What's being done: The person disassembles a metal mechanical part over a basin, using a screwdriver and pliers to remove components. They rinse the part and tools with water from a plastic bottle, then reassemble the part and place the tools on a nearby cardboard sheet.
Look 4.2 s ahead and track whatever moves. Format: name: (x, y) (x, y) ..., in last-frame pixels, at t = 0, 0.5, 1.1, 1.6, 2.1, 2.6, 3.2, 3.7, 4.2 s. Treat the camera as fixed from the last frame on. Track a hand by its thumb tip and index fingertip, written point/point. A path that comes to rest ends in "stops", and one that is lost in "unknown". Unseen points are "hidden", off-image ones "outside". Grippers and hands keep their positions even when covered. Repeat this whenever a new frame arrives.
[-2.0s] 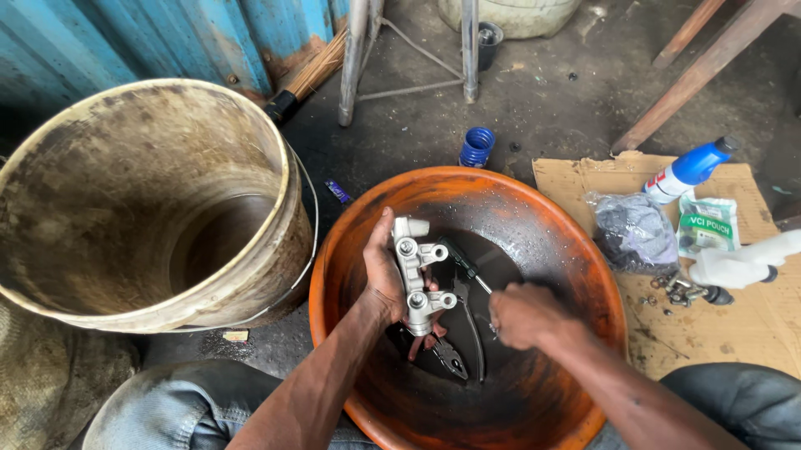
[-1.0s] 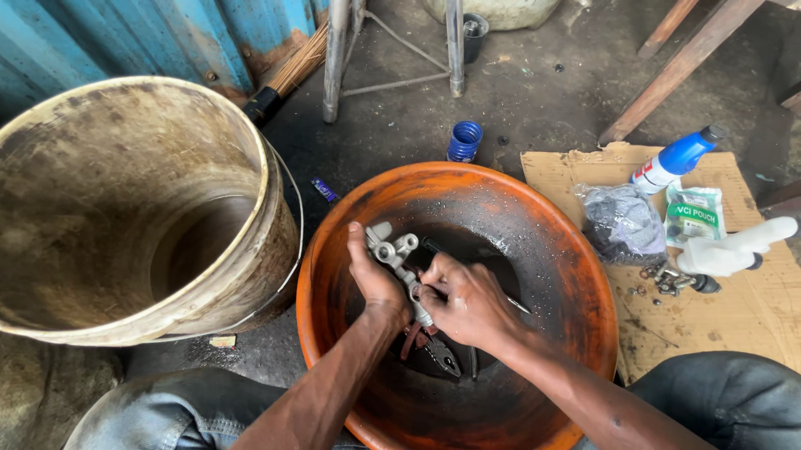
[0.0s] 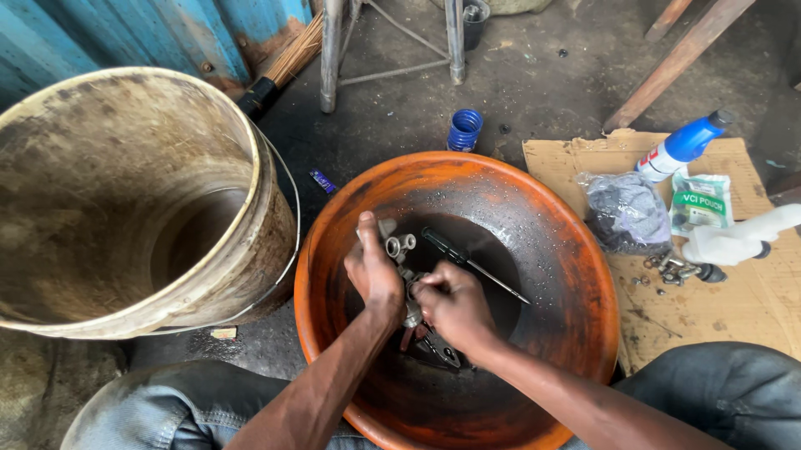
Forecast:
silver metal brake cylinder body: (403, 271) (411, 273) (410, 267) (407, 270) (412, 262) (405, 266) (417, 259) (407, 282) (404, 285)
left hand: (362, 217)/(392, 229) (416, 218)/(414, 246) (410, 214)/(412, 239) (414, 221)/(405, 244) (418, 212)/(412, 234) (409, 214)/(400, 241) (434, 223)/(414, 239) (421, 223)/(423, 251) (415, 224)/(413, 243)
right hand: (420, 287)/(424, 285) (432, 305)/(422, 310) (438, 302)/(422, 302) (429, 289)/(434, 295) (433, 283)/(435, 287) (422, 284)/(428, 287) (427, 287)/(432, 287) (437, 308)/(418, 304) (434, 307)/(426, 306)

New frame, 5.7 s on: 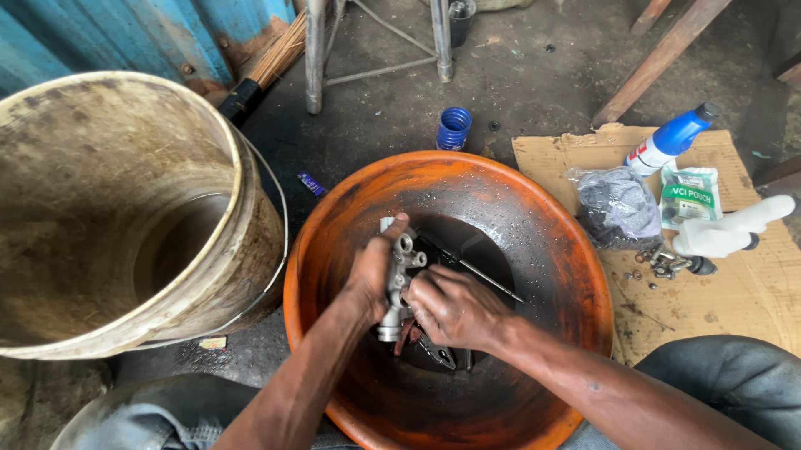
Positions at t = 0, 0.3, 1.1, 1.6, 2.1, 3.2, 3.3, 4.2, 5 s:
silver metal brake cylinder body: (398, 279) (390, 264) (403, 296) (412, 312) (416, 262) (415, 286) (410, 292) stops
left hand: (403, 213)/(415, 243) (366, 199)/(394, 216) (396, 222)/(420, 254) (428, 238)/(436, 276) (435, 238)/(419, 251) (451, 253)/(430, 222) (426, 245)/(413, 248) (418, 242)/(422, 267) (427, 247)/(424, 247)
right hand: (417, 291)/(421, 293) (425, 282)/(426, 290) (490, 311)/(472, 317) (437, 278)/(437, 268) (442, 267)/(448, 257) (448, 270)/(455, 267) (442, 275)/(444, 265) (435, 267)/(439, 268) (441, 267)/(443, 270)

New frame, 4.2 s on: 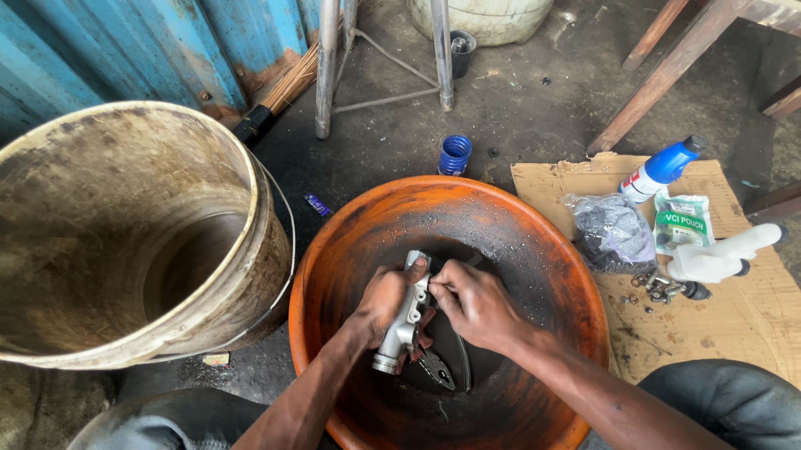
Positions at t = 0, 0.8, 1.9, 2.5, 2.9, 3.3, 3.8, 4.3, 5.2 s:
silver metal brake cylinder body: (407, 315) (408, 314) (403, 320) (413, 298) (396, 334) (403, 323) (412, 322) (413, 310) (401, 318)
left hand: (419, 262)/(423, 286) (428, 266)/(425, 267) (412, 256)/(427, 291) (433, 259)/(420, 267) (431, 257)/(422, 282) (417, 274)/(418, 286) (419, 264)/(412, 277) (438, 262)/(404, 248) (414, 249)/(427, 288)
right hand: (436, 286)/(440, 287) (441, 286)/(443, 289) (442, 293)/(435, 275) (444, 282)/(445, 290) (435, 297)/(435, 289) (432, 289)/(440, 275) (441, 282)/(446, 269) (444, 279)/(451, 271) (446, 284)/(428, 277)

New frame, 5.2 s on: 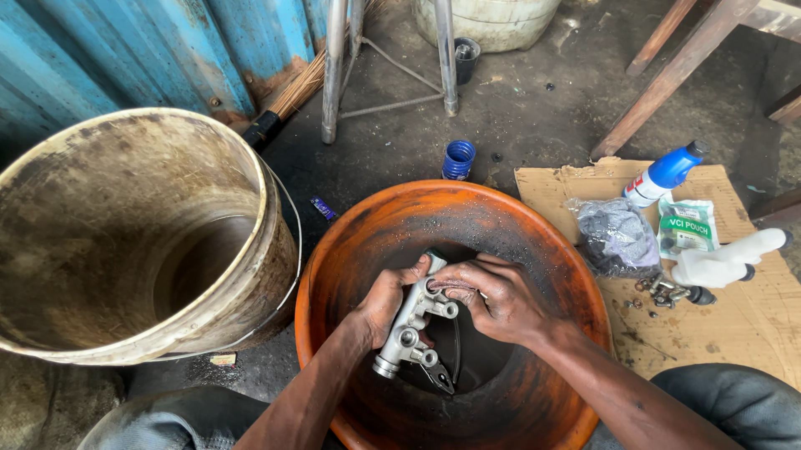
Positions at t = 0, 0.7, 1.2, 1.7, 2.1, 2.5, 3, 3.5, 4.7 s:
silver metal brake cylinder body: (411, 323) (407, 319) (409, 293) (401, 279) (402, 279) (405, 275) (391, 263) stops
left hand: (424, 254)/(436, 293) (409, 251)/(428, 281) (359, 247)/(403, 258) (379, 257)/(411, 256) (377, 259)/(405, 250) (366, 250)/(392, 256) (393, 242)/(384, 246) (400, 255)/(382, 248) (386, 264)/(394, 243)
right hand: (455, 290)/(438, 282) (445, 303)/(438, 291) (481, 321)/(480, 312) (487, 327)/(488, 318) (463, 311)/(461, 296) (446, 296)/(446, 288) (453, 290)/(458, 279) (449, 303)/(457, 316) (447, 299)/(438, 302)

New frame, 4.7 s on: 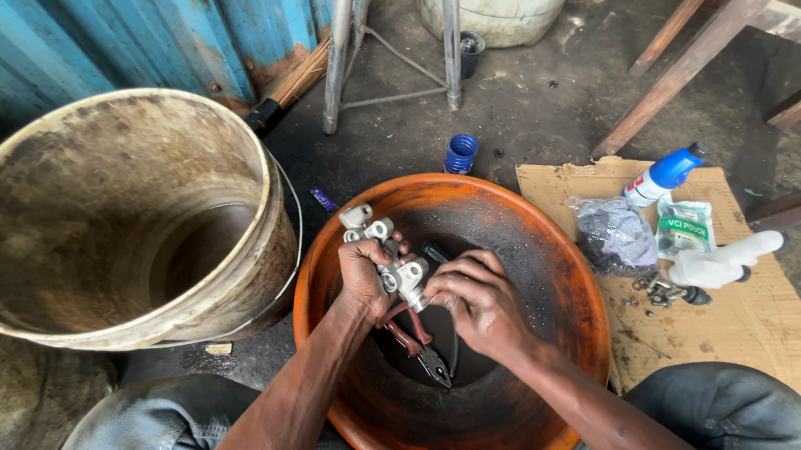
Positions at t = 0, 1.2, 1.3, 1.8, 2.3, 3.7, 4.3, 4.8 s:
silver metal brake cylinder body: (386, 257) (385, 258) (384, 259) (385, 262) (394, 273) (437, 247) (466, 250) (477, 256)
left hand: (381, 255)/(390, 234) (383, 254)/(387, 242) (385, 257)/(387, 242) (386, 259)/(388, 245) (395, 261)/(401, 249) (446, 256)/(447, 218) (484, 279)/(458, 225) (211, 173)/(206, 162)
right hand: (443, 291)/(434, 294) (438, 308)/(427, 300) (439, 300)/(425, 294) (449, 296)/(428, 294) (474, 306)/(469, 300) (468, 298)/(466, 241) (457, 290)/(460, 236) (476, 271)/(477, 238)

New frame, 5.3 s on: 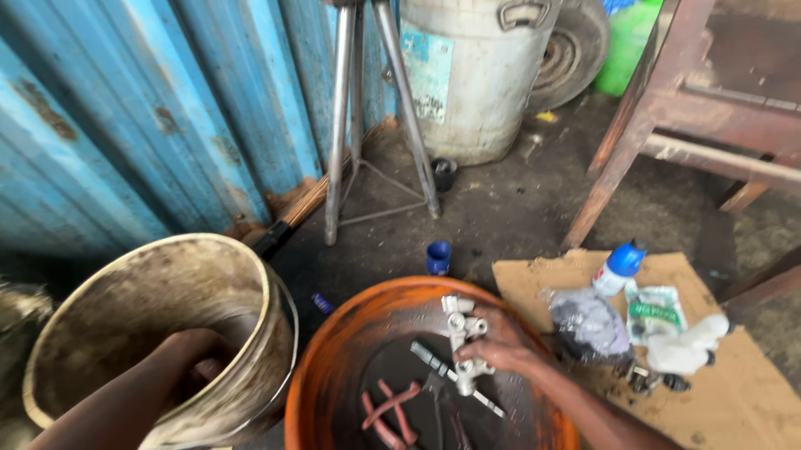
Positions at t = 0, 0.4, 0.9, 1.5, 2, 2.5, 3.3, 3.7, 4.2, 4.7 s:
silver metal brake cylinder body: (463, 344) (467, 330) (482, 347) (476, 349) (475, 355) (461, 360) (452, 358) (449, 358) (412, 351) (400, 346)
blue ribbed plastic cup: (438, 257) (438, 257) (442, 255) (416, 215) (215, 337) (242, 321) (309, 284) (441, 415) (425, 403) (472, 361)
left hand: (229, 360)/(229, 366) (314, 268)/(297, 258) (446, 273)/(431, 238) (429, 229)/(409, 216) (216, 352)/(226, 327) (254, 359)/(259, 353) (305, 267)/(306, 252) (436, 439)/(443, 328) (432, 390)/(425, 349) (422, 366)/(412, 346)
right hand: (463, 358)/(464, 323) (464, 346)/(463, 314) (475, 350)/(475, 336) (471, 345)/(469, 343) (469, 347)/(469, 347) (455, 355)/(454, 355) (451, 334)/(447, 348) (457, 334)/(453, 351) (443, 402)/(436, 351) (485, 404)/(472, 348)

